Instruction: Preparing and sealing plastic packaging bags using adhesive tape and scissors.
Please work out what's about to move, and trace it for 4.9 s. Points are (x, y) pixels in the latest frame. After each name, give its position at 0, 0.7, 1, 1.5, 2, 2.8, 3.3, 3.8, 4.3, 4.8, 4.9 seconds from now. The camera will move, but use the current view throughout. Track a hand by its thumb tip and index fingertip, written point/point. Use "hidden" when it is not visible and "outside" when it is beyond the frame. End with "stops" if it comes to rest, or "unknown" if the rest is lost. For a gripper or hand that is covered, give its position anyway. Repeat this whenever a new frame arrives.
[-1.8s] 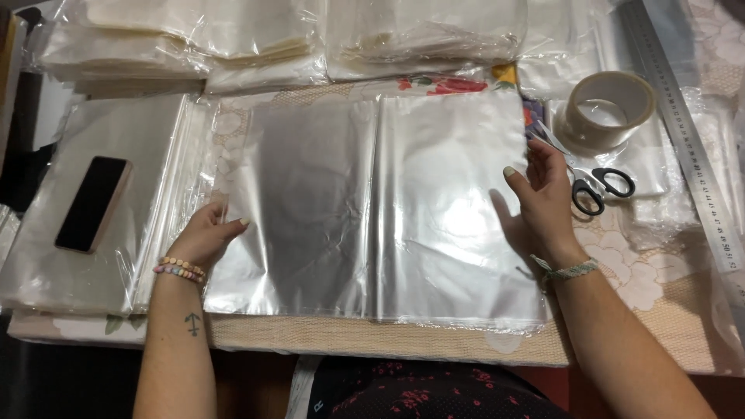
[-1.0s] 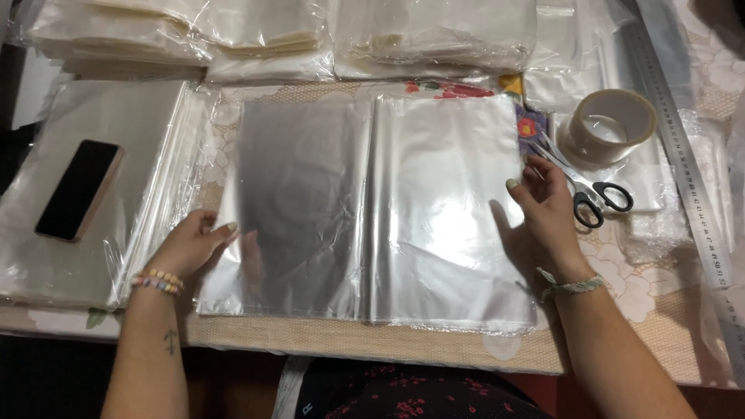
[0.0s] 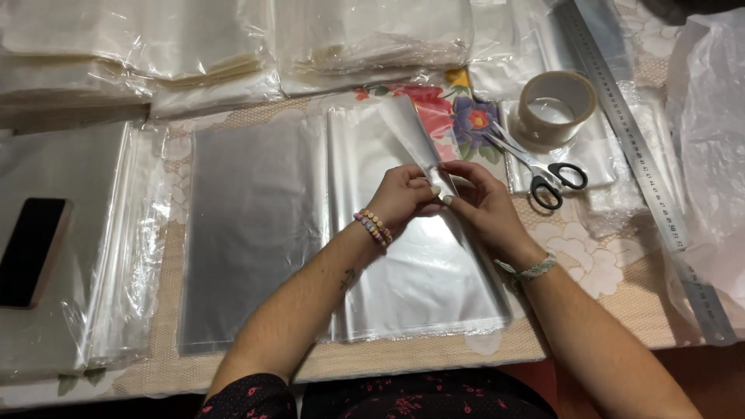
unfolded stack of clear plastic bags: (331, 226) (331, 217) (320, 217) (319, 220) (317, 222) (339, 227) (334, 225) (331, 223) (330, 224) (335, 208) (337, 203)
left hand: (439, 190)/(439, 179) (427, 164)/(426, 167) (419, 156)/(421, 164) (408, 169)/(413, 158) (397, 162)/(397, 148) (416, 102)/(406, 98) (422, 95)/(428, 82) (435, 102)/(436, 71) (382, 120)/(367, 114) (367, 99)/(367, 95) (363, 97)/(369, 95)
right hand: (443, 202)/(445, 163) (457, 183)/(458, 171) (430, 222)/(412, 192) (411, 231)/(441, 177) (444, 201)/(467, 153) (460, 201)/(463, 180) (448, 189)/(443, 179) (452, 153)/(447, 162) (467, 169)/(453, 193) (502, 240)/(471, 259) (506, 242)/(473, 261)

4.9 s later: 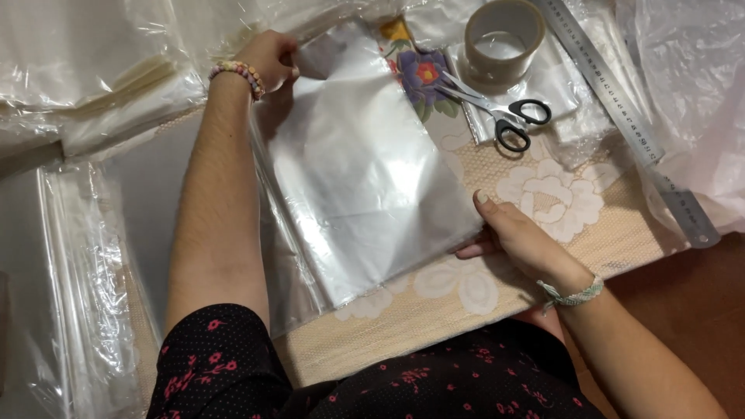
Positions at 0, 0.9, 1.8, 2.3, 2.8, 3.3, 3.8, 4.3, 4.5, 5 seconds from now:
unfolded stack of clear plastic bags: (293, 198) (291, 218) (296, 211) (306, 210) (303, 210) (305, 212) (303, 213) (286, 222) (282, 222) (270, 228)
left hand: (293, 75)/(299, 72) (314, 88)/(312, 88) (330, 84)/(324, 80) (327, 79)/(331, 62) (310, 93)/(291, 84) (193, 148)/(174, 135) (152, 207)/(147, 206) (144, 310)/(138, 293) (139, 307)/(77, 287) (369, 224)/(366, 210)
right hand: (474, 197)/(446, 223) (463, 259)/(484, 291) (479, 241)/(476, 237) (373, 82)/(423, 30) (386, 72)/(375, 68) (389, 71)/(377, 67) (386, 68)/(382, 60) (379, 80)/(396, 93) (372, 79)/(375, 63) (448, 288)/(390, 249)

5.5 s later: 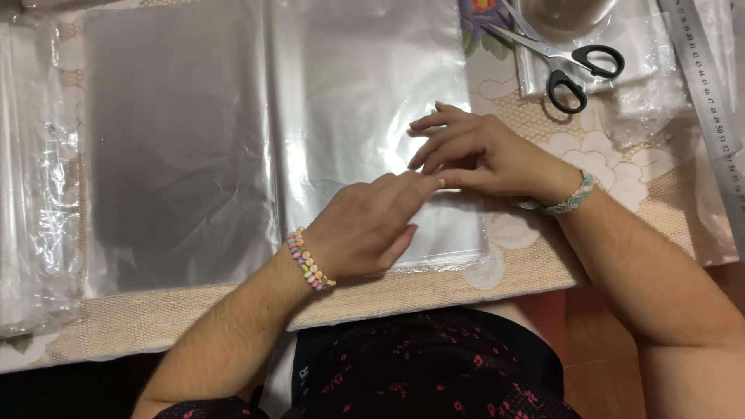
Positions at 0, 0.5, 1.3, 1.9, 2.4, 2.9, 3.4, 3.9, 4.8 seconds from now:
left hand: (409, 225)/(440, 174) (375, 154)/(359, 135) (415, 204)/(419, 175) (407, 190)/(411, 182) (392, 179)/(413, 162) (420, 202)/(405, 189) (405, 192)/(412, 187) (395, 169)/(391, 177) (434, 238)/(404, 203)
right hand: (425, 188)/(420, 179) (464, 222)/(442, 196) (442, 162)/(440, 172) (433, 165)/(436, 155) (462, 225)/(441, 210) (450, 212)/(439, 205) (458, 205)/(426, 175) (469, 167)/(472, 150) (443, 194)/(430, 188)

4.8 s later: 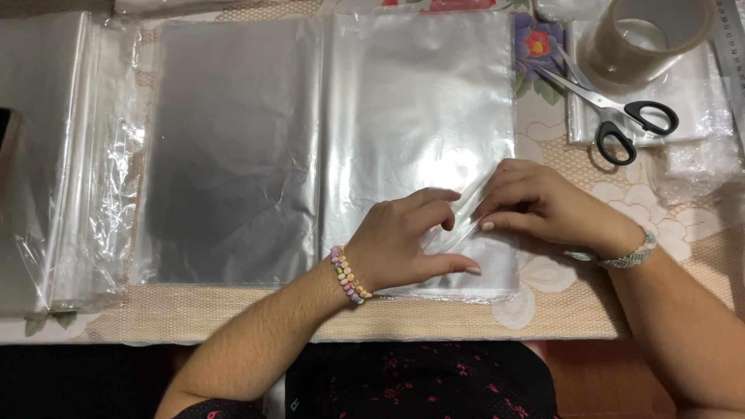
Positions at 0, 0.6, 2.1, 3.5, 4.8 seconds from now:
left hand: (472, 272)/(444, 233) (447, 247)/(458, 222) (433, 203)/(430, 178) (461, 240)/(461, 216) (444, 218)/(471, 199)
right hand: (484, 229)/(471, 221) (497, 193)/(479, 205) (504, 270)/(472, 238) (484, 232)/(472, 227) (494, 250)/(479, 232)

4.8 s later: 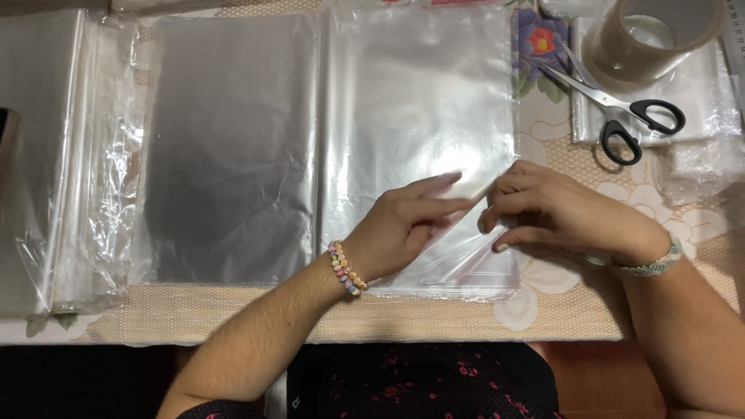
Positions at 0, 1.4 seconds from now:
left hand: (446, 221)/(473, 202) (428, 200)/(427, 125)
right hand: (496, 254)/(482, 235) (515, 275)/(478, 241)

